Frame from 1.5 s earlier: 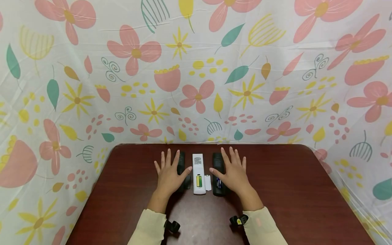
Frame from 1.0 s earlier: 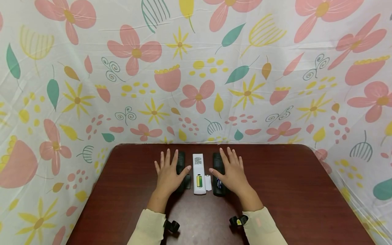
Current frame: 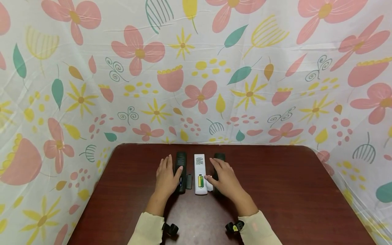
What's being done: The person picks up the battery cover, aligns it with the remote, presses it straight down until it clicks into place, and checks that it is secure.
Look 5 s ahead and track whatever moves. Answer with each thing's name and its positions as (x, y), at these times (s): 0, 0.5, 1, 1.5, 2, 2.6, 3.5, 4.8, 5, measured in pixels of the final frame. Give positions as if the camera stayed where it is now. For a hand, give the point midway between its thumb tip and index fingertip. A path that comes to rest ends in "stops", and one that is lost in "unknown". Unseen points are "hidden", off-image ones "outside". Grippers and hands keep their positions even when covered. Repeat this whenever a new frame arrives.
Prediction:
left hand: (182, 161) (182, 165) (181, 167) (182, 171) (183, 174) (186, 180) stops
right hand: (214, 168) (210, 172) (206, 174) (201, 177) (197, 179) (194, 179) stops

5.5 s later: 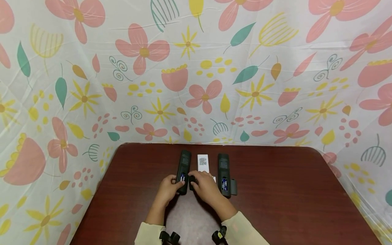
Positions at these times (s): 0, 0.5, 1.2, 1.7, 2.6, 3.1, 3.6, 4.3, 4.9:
black remote control: (184, 173) (185, 169) (190, 166) (192, 167) (195, 166) stops
black battery cover: (192, 180) (195, 175) (198, 171) (200, 170) (200, 171) (197, 175) stops
left hand: (189, 180) (191, 176) (195, 175) (197, 176) (202, 180) stops
right hand: (196, 179) (199, 174) (203, 170) (205, 168) (206, 169) (204, 171) stops

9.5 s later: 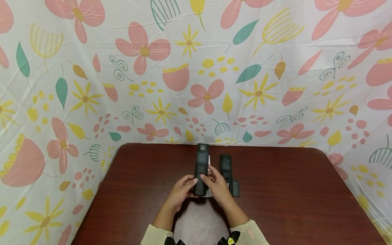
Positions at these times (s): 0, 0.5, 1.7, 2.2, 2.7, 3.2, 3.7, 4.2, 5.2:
black remote control: (202, 169) (199, 169) (191, 170) (190, 171) (189, 173) stops
black battery cover: (200, 181) (197, 180) (191, 180) (189, 182) (188, 183) stops
left hand: (205, 179) (202, 176) (195, 174) (193, 174) (192, 176) (192, 176) (190, 178) stops
right hand: (211, 168) (209, 169) (202, 176) (199, 178) (198, 181) (197, 182) (195, 185) (194, 186) (193, 188)

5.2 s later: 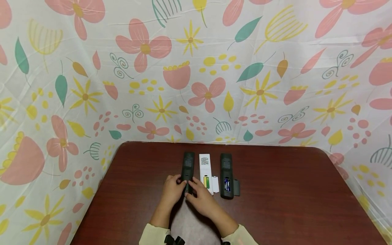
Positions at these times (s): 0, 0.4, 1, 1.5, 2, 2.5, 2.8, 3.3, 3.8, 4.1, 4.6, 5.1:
left hand: (190, 178) (190, 177) (190, 175) (194, 175) (199, 177) (204, 179) (206, 180) (208, 182) (209, 183) stops
right hand: (194, 187) (194, 187) (194, 182) (198, 177) (206, 176) (212, 176) (215, 176) (219, 177) stops

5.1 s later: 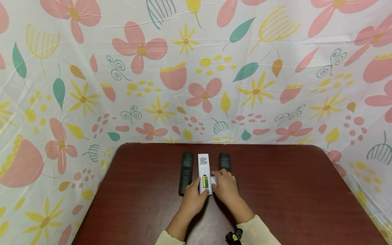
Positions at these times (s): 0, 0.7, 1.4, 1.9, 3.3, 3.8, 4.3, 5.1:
white battery cover: (213, 180) (212, 179) (213, 179) (213, 178) (215, 174) (215, 170) (212, 170) (209, 175)
right hand: (219, 179) (219, 178) (219, 178) (218, 178) (220, 170) (220, 167) (218, 165) (216, 166)

